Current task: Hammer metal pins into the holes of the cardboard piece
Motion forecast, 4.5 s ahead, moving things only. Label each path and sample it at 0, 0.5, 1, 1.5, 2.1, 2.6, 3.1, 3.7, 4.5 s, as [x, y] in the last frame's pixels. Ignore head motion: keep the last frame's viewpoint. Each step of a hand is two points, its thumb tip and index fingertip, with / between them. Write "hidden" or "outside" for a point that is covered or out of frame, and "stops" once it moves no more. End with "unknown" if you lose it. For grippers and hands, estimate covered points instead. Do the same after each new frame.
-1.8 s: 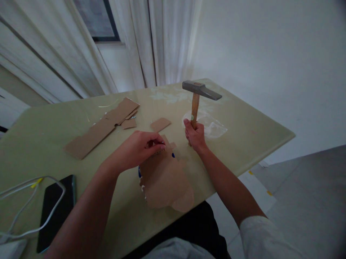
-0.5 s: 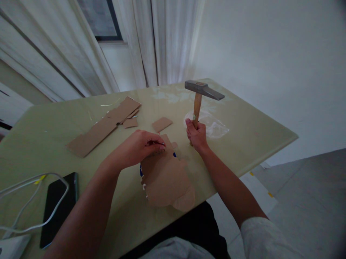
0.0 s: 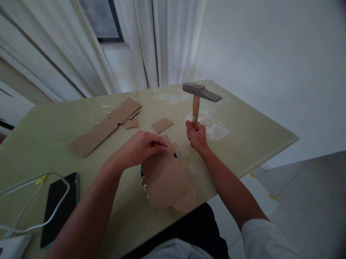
wooden-handled hammer: [196, 106] [197, 100] [190, 138] [187, 138] [185, 137] [183, 140] [183, 139] [183, 140] [185, 142]
right hand: [186, 120]/[191, 133] [206, 117]/[204, 134] [210, 152]/[229, 166] [207, 151]/[225, 166] [204, 150]/[224, 163] [201, 153]/[225, 163] [204, 149]/[226, 162] [204, 149]/[227, 161] [205, 152]/[228, 163]

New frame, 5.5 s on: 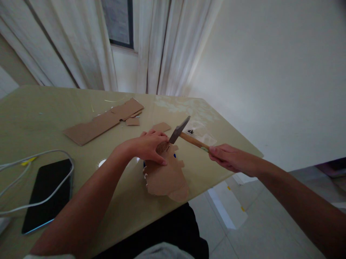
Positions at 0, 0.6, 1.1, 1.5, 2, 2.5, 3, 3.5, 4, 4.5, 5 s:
wooden-handled hammer: [189, 139] [185, 143] [185, 142] [181, 146] [180, 148] [181, 148] [182, 147] [203, 127] [198, 106] [197, 111] [190, 110]
left hand: [165, 165]/[168, 145] [165, 164]/[168, 146] [165, 164]/[168, 146] [165, 164]/[168, 146] [165, 164]/[168, 146] [165, 165]/[167, 146] [165, 164]/[167, 146] [167, 131]/[164, 118] [136, 139]/[138, 137] [151, 149]/[150, 147] [150, 151]/[150, 149]
right hand: [206, 146]/[218, 160] [201, 151]/[214, 163] [200, 149]/[212, 162] [197, 152]/[209, 164] [195, 155]/[207, 167] [197, 156]/[210, 167] [196, 157]/[208, 168] [208, 143]/[208, 157] [195, 118]/[188, 129] [193, 122]/[186, 132] [187, 122]/[183, 131]

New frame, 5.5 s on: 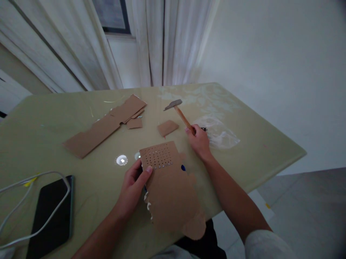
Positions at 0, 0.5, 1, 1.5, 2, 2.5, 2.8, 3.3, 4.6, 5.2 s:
wooden-handled hammer: [183, 117] [179, 123] [179, 124] [178, 125] stops
perforated cardboard piece: [170, 188] [169, 188] [169, 188] [169, 186] [169, 184] [169, 185] [167, 182] [173, 180] [181, 184] [180, 186]
left hand: [152, 165]/[154, 159] [154, 166]/[153, 159] [155, 167]/[153, 159] [154, 166]/[153, 158] [158, 171]/[152, 158] [153, 171]/[149, 161] [153, 171]/[149, 161] [135, 168]/[148, 162] [150, 172]/[152, 174] [148, 176]/[150, 178]
right hand: [187, 127]/[188, 129] [185, 132]/[187, 129] [185, 133]/[186, 130] [184, 133]/[185, 132] [185, 134]/[184, 133] [186, 133]/[183, 130] [179, 138]/[174, 147] [176, 143]/[181, 148] [170, 160]/[169, 148] [168, 165]/[167, 150]

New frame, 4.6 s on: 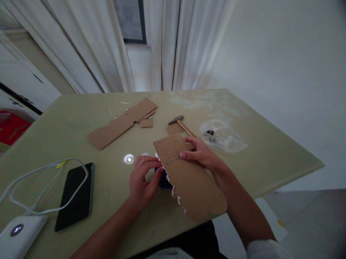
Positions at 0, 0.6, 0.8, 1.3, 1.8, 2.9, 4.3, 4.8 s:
perforated cardboard piece: [188, 178] [186, 179] [184, 175] [182, 174] [182, 175] [180, 176] [188, 181] [186, 187]
thin metal pin: hidden hidden hidden hidden hidden [149, 172] [135, 153] [135, 153]
left hand: [160, 166]/[162, 167] [158, 169]/[160, 171] [158, 165]/[160, 163] [158, 162]/[160, 162] [158, 166]/[163, 165] [149, 172]/[151, 179] [162, 170]/[165, 167] [159, 170]/[160, 174]
right hand: [179, 156]/[177, 146] [177, 160]/[176, 148] [178, 156]/[179, 144] [176, 156]/[180, 144] [175, 158]/[181, 147] [176, 159]/[180, 148] [185, 155]/[183, 141] [180, 161]/[179, 148]

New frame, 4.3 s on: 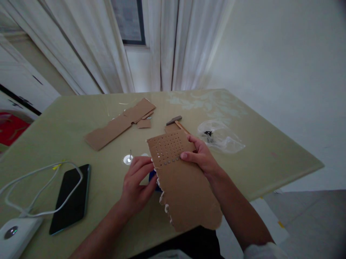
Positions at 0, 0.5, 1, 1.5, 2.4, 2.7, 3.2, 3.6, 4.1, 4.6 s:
perforated cardboard piece: [183, 182] [181, 188] [179, 181] [175, 177] [176, 173] [177, 173] [178, 179] [178, 184] [175, 181] [175, 179]
left hand: [157, 171]/[160, 168] [154, 171]/[155, 176] [149, 164]/[151, 159] [154, 165]/[158, 165] [134, 150]/[131, 152] [133, 151]/[131, 149] [150, 161]/[154, 155] [156, 168]/[158, 168] [157, 169]/[158, 163] [158, 167]/[159, 163]
right hand: [180, 156]/[179, 141] [174, 162]/[175, 149] [173, 156]/[176, 145] [170, 161]/[176, 148] [175, 148]/[179, 140] [175, 149]/[178, 139] [178, 153]/[178, 140] [175, 159]/[177, 146] [172, 160]/[175, 147] [172, 161]/[174, 146]

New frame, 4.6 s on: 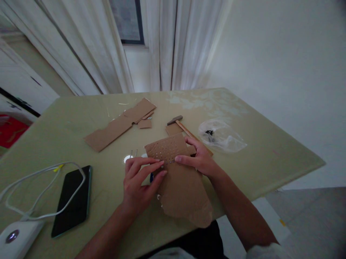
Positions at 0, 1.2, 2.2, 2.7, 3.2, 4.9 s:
perforated cardboard piece: [178, 179] [177, 176] [178, 174] [179, 174] [179, 174] [180, 194]
thin metal pin: [164, 165] hidden hidden hidden hidden [133, 155]
left hand: [160, 168]/[161, 164] [129, 149]/[128, 147] [133, 151]/[130, 148] [135, 152]/[133, 147] [135, 152]/[135, 147] [159, 179]/[165, 174]
right hand: [174, 162]/[176, 147] [176, 153]/[178, 142] [178, 151]/[181, 140] [178, 150]/[181, 140] [178, 151]/[181, 140] [179, 172]/[176, 153]

